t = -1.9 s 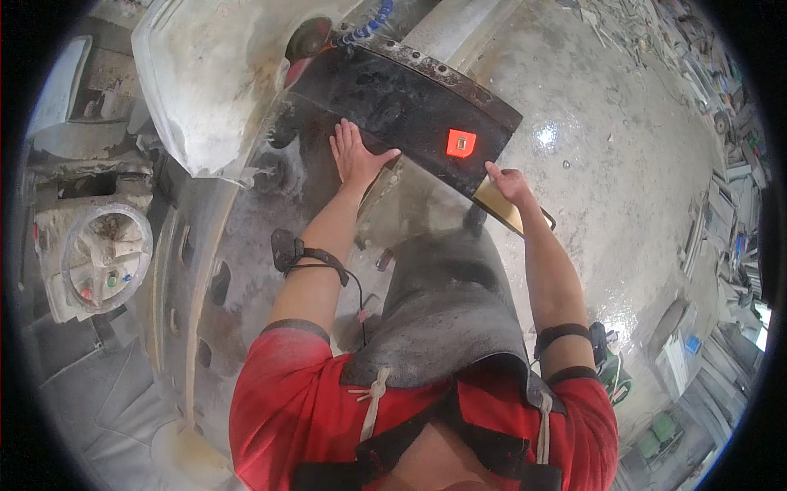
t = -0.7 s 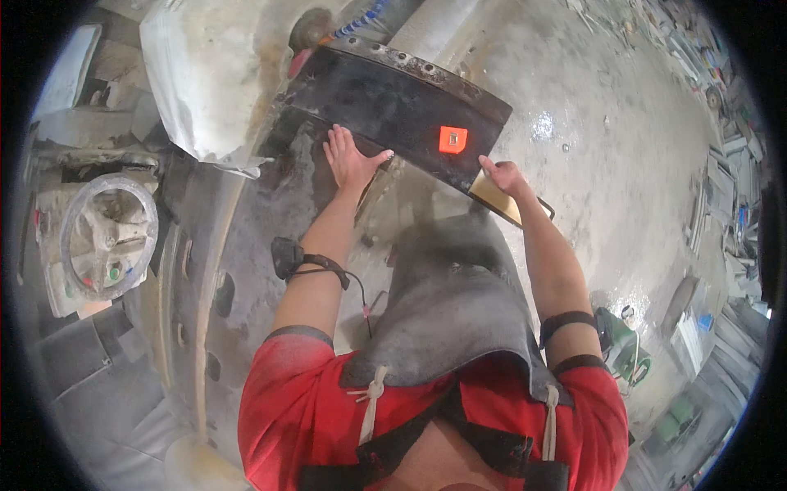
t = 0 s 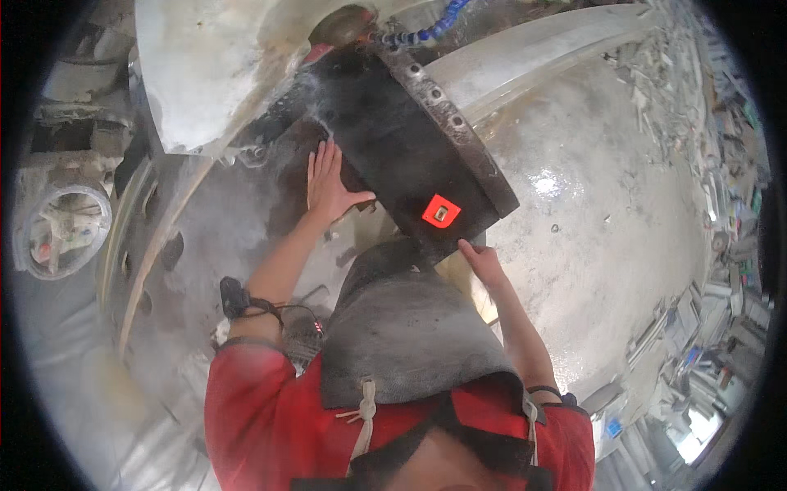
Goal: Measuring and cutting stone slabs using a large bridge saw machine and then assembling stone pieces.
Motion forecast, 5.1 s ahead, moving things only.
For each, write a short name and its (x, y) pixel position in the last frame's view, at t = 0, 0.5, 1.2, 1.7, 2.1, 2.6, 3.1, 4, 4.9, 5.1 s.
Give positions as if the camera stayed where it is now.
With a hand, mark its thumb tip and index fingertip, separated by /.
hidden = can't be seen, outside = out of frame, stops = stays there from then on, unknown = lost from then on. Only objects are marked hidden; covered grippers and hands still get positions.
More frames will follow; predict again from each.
black stone slab: (400, 150) (412, 136) (480, 95) (515, 64) (526, 66) (534, 65) (545, 55) (561, 44) (600, 90) (591, 89)
orange tape measure: (440, 212) (466, 173) (575, 155) (604, 127) (615, 124) (625, 112) (634, 100) (639, 91) (682, 105) (671, 137)
narrow black stone offcut: hidden hidden hidden hidden hidden outside outside (460, 59) stops
sliding saw table with handle: (264, 190) (296, 142) (485, 31) outside outside stops
left hand: (371, 194)/(334, 144) (392, 175)/(355, 124) unknown
right hand: (462, 237)/(464, 248) (462, 199)/(484, 174) (546, 166)/(556, 166) (585, 135)/(577, 143) (599, 136)/(591, 146) (613, 125)/(604, 128) (624, 109)/(612, 112) (631, 110)/(620, 116) (660, 109)/(657, 111) (649, 147)/(645, 146)

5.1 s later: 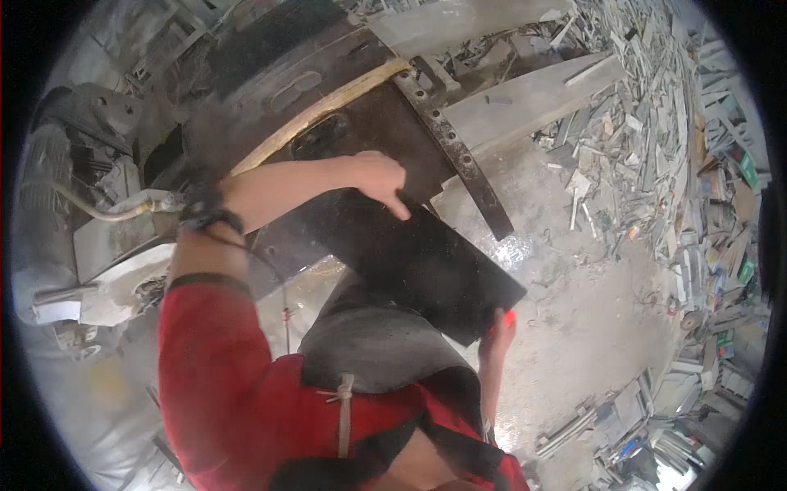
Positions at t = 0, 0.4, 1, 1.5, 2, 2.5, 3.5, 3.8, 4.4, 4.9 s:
black stone slab: (400, 252) (411, 239) (405, 179) (399, 171) (398, 155) (404, 153) (405, 156) (407, 157) (418, 180) (429, 199)
orange tape measure: (508, 319) (479, 345) (471, 281) (471, 270) (467, 251) (474, 253) (498, 209) (487, 188) (499, 227) (514, 269)
left hand: (404, 220)/(381, 191) (433, 215)/(418, 187) (406, 212)/(389, 177) (405, 221)/(373, 187) (402, 209)/(372, 175) (459, 235)/(455, 225) (448, 248)/(421, 222) (448, 253)/(423, 226) (453, 242)/(415, 213) (455, 245)/(420, 218)
right hand: (497, 310)/(500, 305) (469, 332)/(474, 327) (460, 270)/(466, 272) (455, 265)/(473, 262) (450, 247)/(467, 243) (461, 261)/(478, 232) (490, 212)/(491, 204) (476, 190)/(478, 186) (487, 229)/(495, 223) (503, 270)/(511, 259)

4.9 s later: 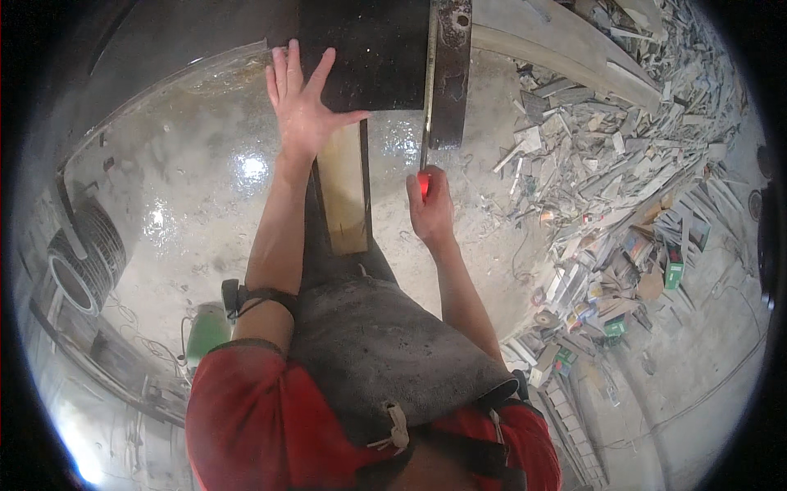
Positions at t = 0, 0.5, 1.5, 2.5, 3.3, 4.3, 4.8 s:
black stone slab: (366, 34) (363, 31) (376, 28) (383, 30) outside hidden hidden
orange tape measure: (424, 184) (426, 193) (427, 196) (427, 198) (427, 178) (240, 77) (363, 205)
left hand: (365, 111)/(335, 50) (365, 101)/(337, 36) (366, 84)/(341, 19) (355, 82)/(327, 16) (356, 89)/(330, 25) (217, 101)/(238, 91) (194, 6)/outside
right hand: (410, 179)/(427, 170) (412, 185)/(428, 177) (416, 188)/(426, 180) (416, 188)/(425, 181) (416, 172)/(427, 164) (213, 100)/(218, 35) (337, 212)/(355, 177)

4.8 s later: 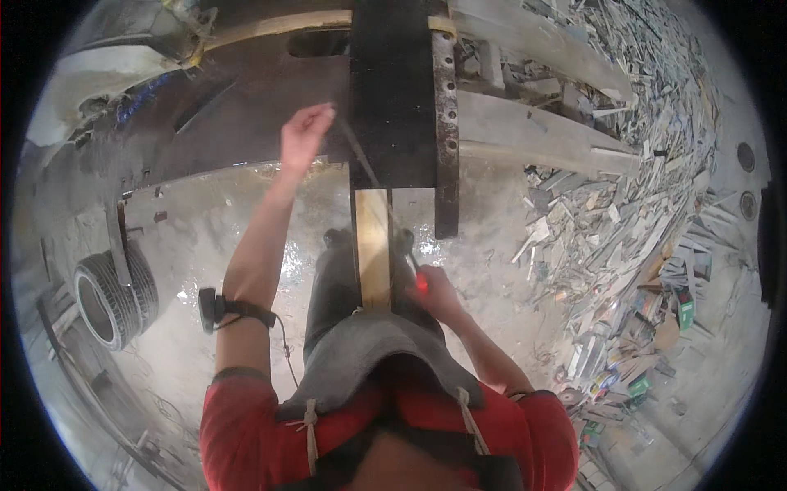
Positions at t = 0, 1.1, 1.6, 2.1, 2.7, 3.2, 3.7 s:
black stone slab: (393, 80) (393, 80) (393, 80) (393, 80) (393, 80) (393, 80) (242, 81)
orange tape measure: (422, 284) (401, 283) (392, 285) (422, 174) (397, 135) (348, 139) (249, 126)
sliding saw table with handle: (258, 96) (258, 96) (258, 96) (258, 96) (188, 150) (200, 122) (196, 100)
left hand: (323, 113)/(319, 106) (306, 126)/(289, 107) (292, 130)/(276, 110) (264, 183)/(252, 162) (259, 228)/(249, 231) (266, 226)/(261, 235) (255, 221)/(253, 230)
right hand: (407, 285)/(419, 261) (371, 275)/(390, 264) (350, 276)/(369, 259) (370, 177)/(369, 160) (368, 143)/(356, 125) (303, 151)/(283, 127) (293, 113)/(280, 90)

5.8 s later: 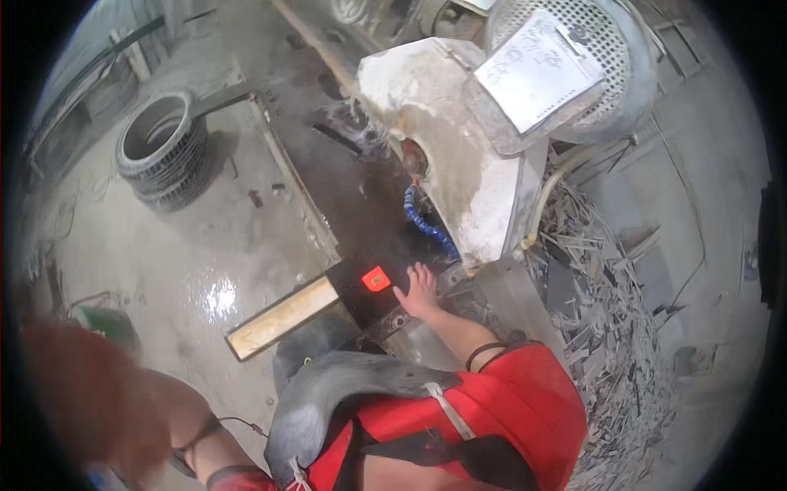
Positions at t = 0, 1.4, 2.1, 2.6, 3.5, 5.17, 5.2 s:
black stone slab: (412, 260) (394, 242) (400, 229) (389, 235) (387, 225) (378, 211) (378, 211)
sliding saw table with handle: (369, 196) (348, 180) (345, 168) (346, 178) (346, 175) (337, 164) (337, 164)
right hand: (397, 288)/(412, 266) (385, 272)/(399, 249) (395, 263)/(405, 242) (383, 265)/(397, 243) (381, 252)/(393, 230) (370, 239)/(384, 217) (370, 239)/(384, 216)

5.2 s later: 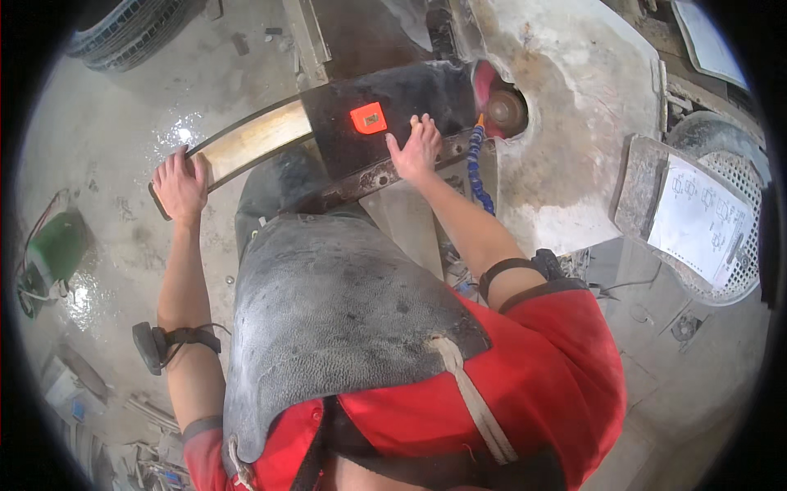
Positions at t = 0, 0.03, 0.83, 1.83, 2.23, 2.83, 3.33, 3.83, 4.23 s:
black stone slab: (412, 108) (412, 108) (411, 101) (410, 108) (415, 140) (436, 202) (441, 246) (441, 246) (432, 273)
orange tape measure: (368, 118) (368, 118) (368, 118) (368, 118) (368, 118) (368, 118) (391, 272) (400, 342) (400, 342)
sliding saw table with handle: (381, 31) (381, 31) (376, 29) (392, 26) (397, 54) (416, 129) (412, 181) (433, 230) (433, 230)
left hand: (196, 156)/(182, 144) (196, 156)/(182, 145) (195, 147)/(179, 137) (171, 131)/(163, 122) (185, 161)/(183, 145) (240, 235)/(221, 227) (267, 288)/(255, 271) (332, 297)/(333, 282) (327, 290)/(326, 275)
right hand: (389, 137)/(416, 116) (389, 137)/(416, 115) (388, 130)/(415, 110) (392, 131)/(410, 115) (404, 159)/(418, 146) (422, 220)/(437, 204) (380, 269)/(407, 257) (354, 327)/(380, 324) (380, 290)/(372, 288)

